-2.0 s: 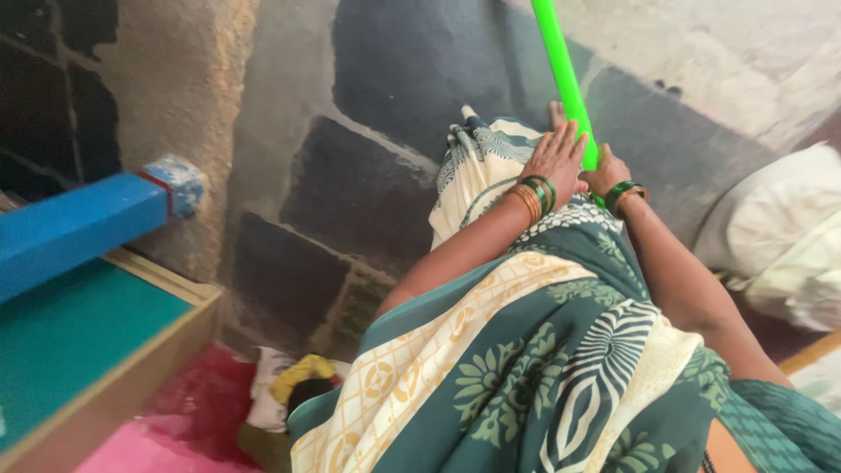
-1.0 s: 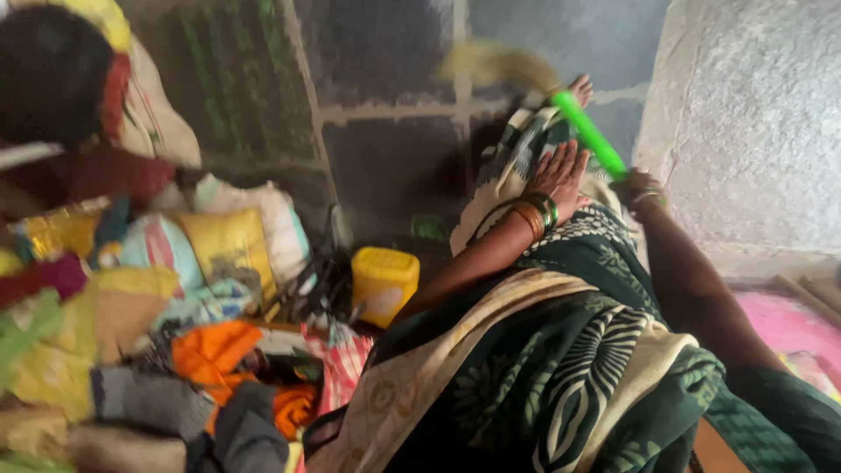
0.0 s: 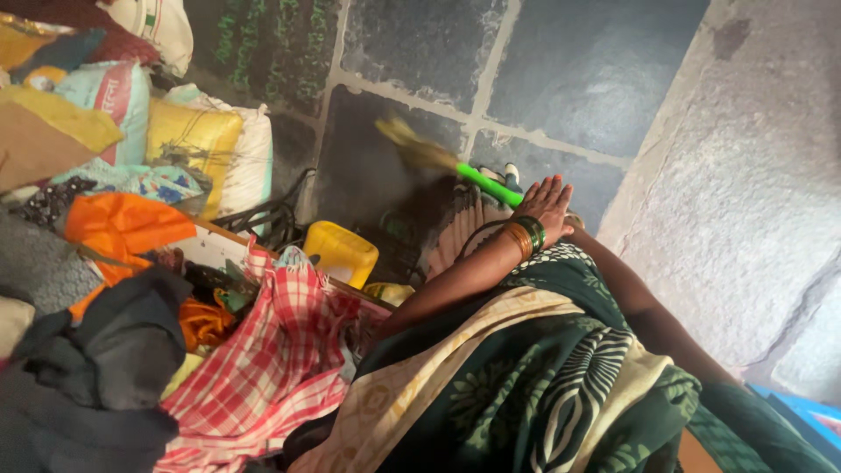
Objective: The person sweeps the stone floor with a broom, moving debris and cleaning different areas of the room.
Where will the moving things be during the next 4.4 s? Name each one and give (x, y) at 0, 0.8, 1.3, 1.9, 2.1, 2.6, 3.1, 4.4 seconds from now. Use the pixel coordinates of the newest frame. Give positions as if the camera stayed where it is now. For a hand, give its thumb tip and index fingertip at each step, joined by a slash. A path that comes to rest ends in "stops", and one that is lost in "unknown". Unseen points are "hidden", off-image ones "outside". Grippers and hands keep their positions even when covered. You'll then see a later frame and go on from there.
grass broom with green handle: (470, 173) (656, 177) (513, 217) (703, 206) (661, 150) (424, 209) (586, 132) (512, 100)
left hand: (573, 228)/(568, 184) (604, 258)/(609, 211) (600, 258)/(603, 212) (598, 255)/(599, 209) (582, 242)/(579, 197) (532, 208)/(524, 164) (522, 196)/(518, 154) (462, 178)/(459, 139)
right hand: (532, 226)/(545, 218) (625, 276)/(637, 276) (572, 252)/(578, 247) (638, 257)/(644, 262) (621, 259)/(640, 253) (521, 220)/(533, 210) (564, 195)/(572, 207) (491, 173)/(497, 179)

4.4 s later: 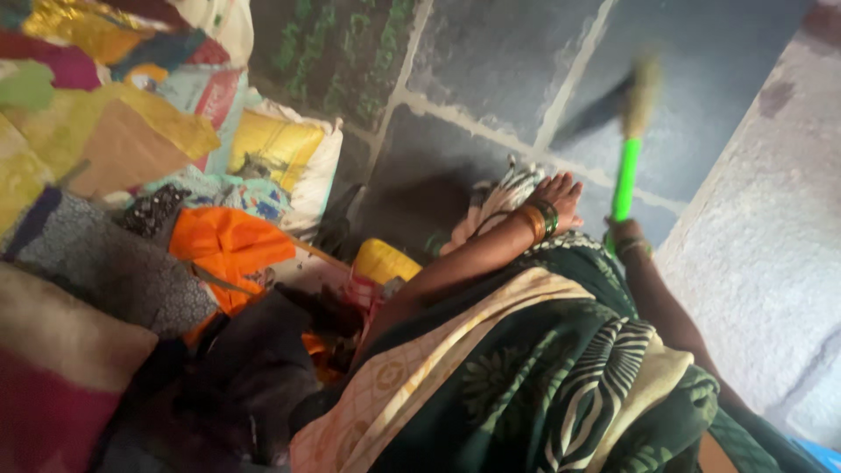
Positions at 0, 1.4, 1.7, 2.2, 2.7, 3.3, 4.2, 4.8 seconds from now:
grass broom with green handle: (631, 147) (605, 109) (522, 56) (485, 89) (690, 4) (458, 3) outside outside
left hand: (581, 220)/(579, 181) (556, 210)/(550, 175) (546, 198)/(538, 163) (528, 151)/(515, 117) (539, 116)/(531, 84) (547, 89)/(544, 49) outside outside
right hand: (597, 216)/(601, 222) (568, 179)/(577, 184) (534, 179)/(551, 156) (515, 143)/(524, 138) (621, 68)/(621, 77) (512, 89)/(519, 66) (529, 18)/(570, 0) outside

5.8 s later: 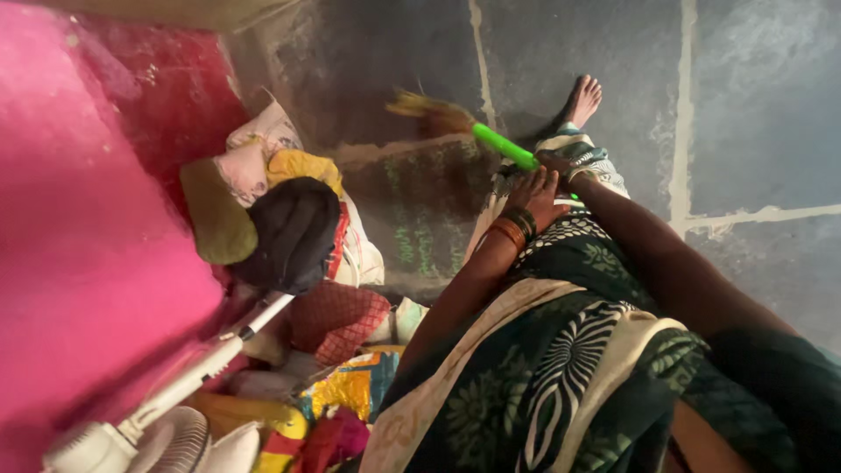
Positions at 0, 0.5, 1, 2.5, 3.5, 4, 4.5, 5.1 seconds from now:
grass broom with green handle: (485, 134) outside outside outside outside outside outside outside
left hand: (568, 208)/(553, 171) (589, 152)/(576, 110) (584, 105)/(578, 71) outside outside outside outside outside
right hand: (542, 191)/(532, 148) (665, 109)/(708, 70) (596, 98)/(600, 43) (553, 16)/outside outside outside outside outside

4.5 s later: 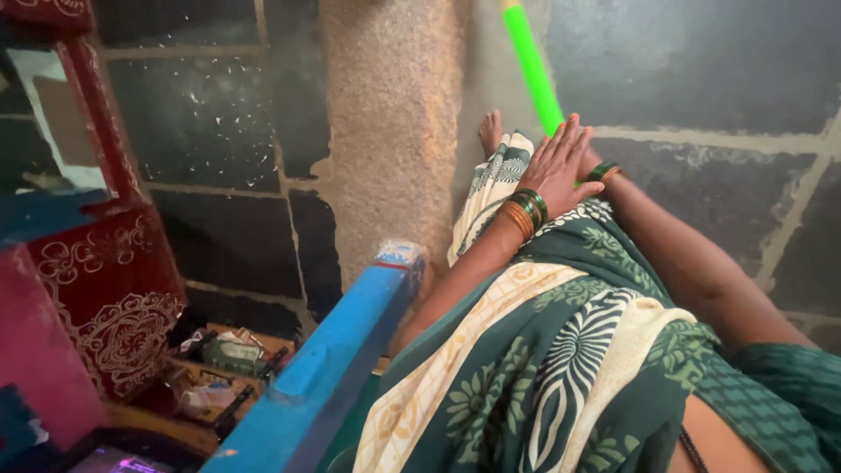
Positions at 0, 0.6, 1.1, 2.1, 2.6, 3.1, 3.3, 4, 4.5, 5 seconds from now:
grass broom with green handle: (519, 26) (596, 27) (681, 231) (694, 72) (662, 194) outside outside (754, 21) outside outside
left hand: (602, 187)/(586, 124) (550, 155)/(556, 100) (546, 139)/(561, 89) (545, 124)/(564, 81) (611, 89)/(630, 45) (725, 70)/(749, 23) (757, 66)/(787, 19) outside outside outside
right hand: (550, 164)/(554, 157) (561, 114)/(567, 114) (618, 195)/(618, 195) (580, 184)/(599, 177) (607, 187)/(603, 187) (701, 111)/(724, 87) (711, 142)/(746, 118) (671, 95)/(687, 95) outside outside

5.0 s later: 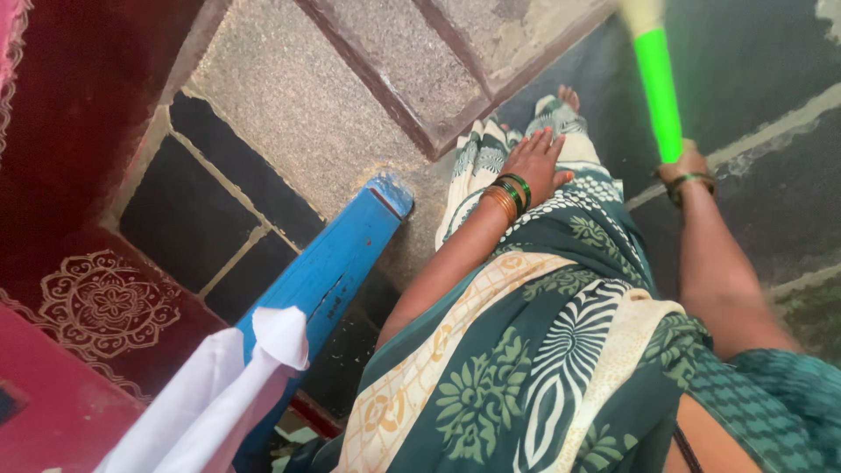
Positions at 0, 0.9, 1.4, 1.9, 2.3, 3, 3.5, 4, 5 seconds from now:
grass broom with green handle: (652, 46) outside (624, 102) (514, 184) (656, 122) outside (460, 77) outside (464, 135)
left hand: (571, 175)/(561, 133) (581, 72)/(582, 27) (472, 57)/(488, 27) outside outside outside outside outside outside
right hand: (654, 169)/(671, 150) (613, 106)/(634, 91) (503, 180)/(522, 187) (529, 115)/(537, 126) (613, 39)/(627, 51) outside outside/(448, 7) outside (467, 46)/(459, 52)

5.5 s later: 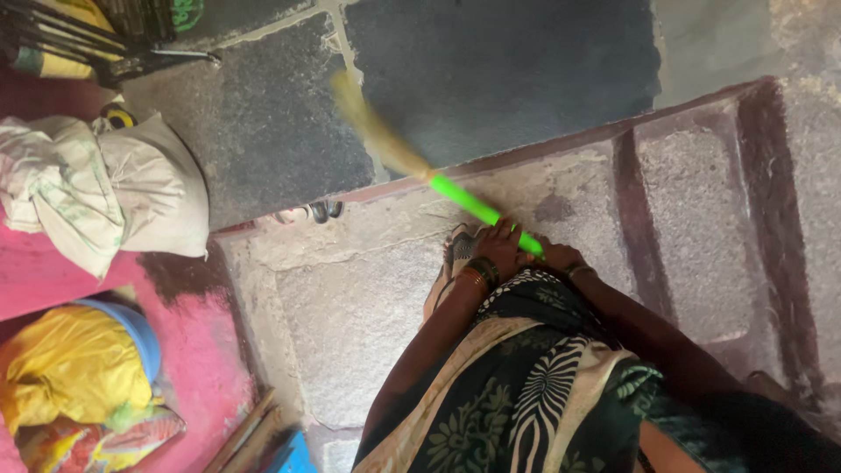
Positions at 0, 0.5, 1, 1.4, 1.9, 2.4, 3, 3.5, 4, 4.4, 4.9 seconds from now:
grass broom with green handle: (444, 187) (477, 159) (597, 156) (418, 252) (554, 125) (672, 60) (454, 15) outside outside outside (458, 47)
left hand: (531, 255)/(518, 224) (495, 260)/(487, 226) (495, 261)/(487, 228) (492, 269)/(488, 235) (499, 259)/(491, 222) (520, 208)/(508, 171) (580, 140)/(554, 95) (582, 131)/(561, 85) (564, 136)/(536, 98) (567, 132)/(539, 92) (566, 122)/(549, 85)
right hand: (527, 258)/(542, 237) (581, 270)/(588, 258) (572, 276)/(584, 269) (531, 291)/(527, 280) (567, 276)/(587, 258) (591, 152)/(618, 144) (521, 158)/(526, 122) (643, 73)/(671, 45) (707, 26)/outside (563, 74)/(570, 46) (588, 127)/(576, 85)

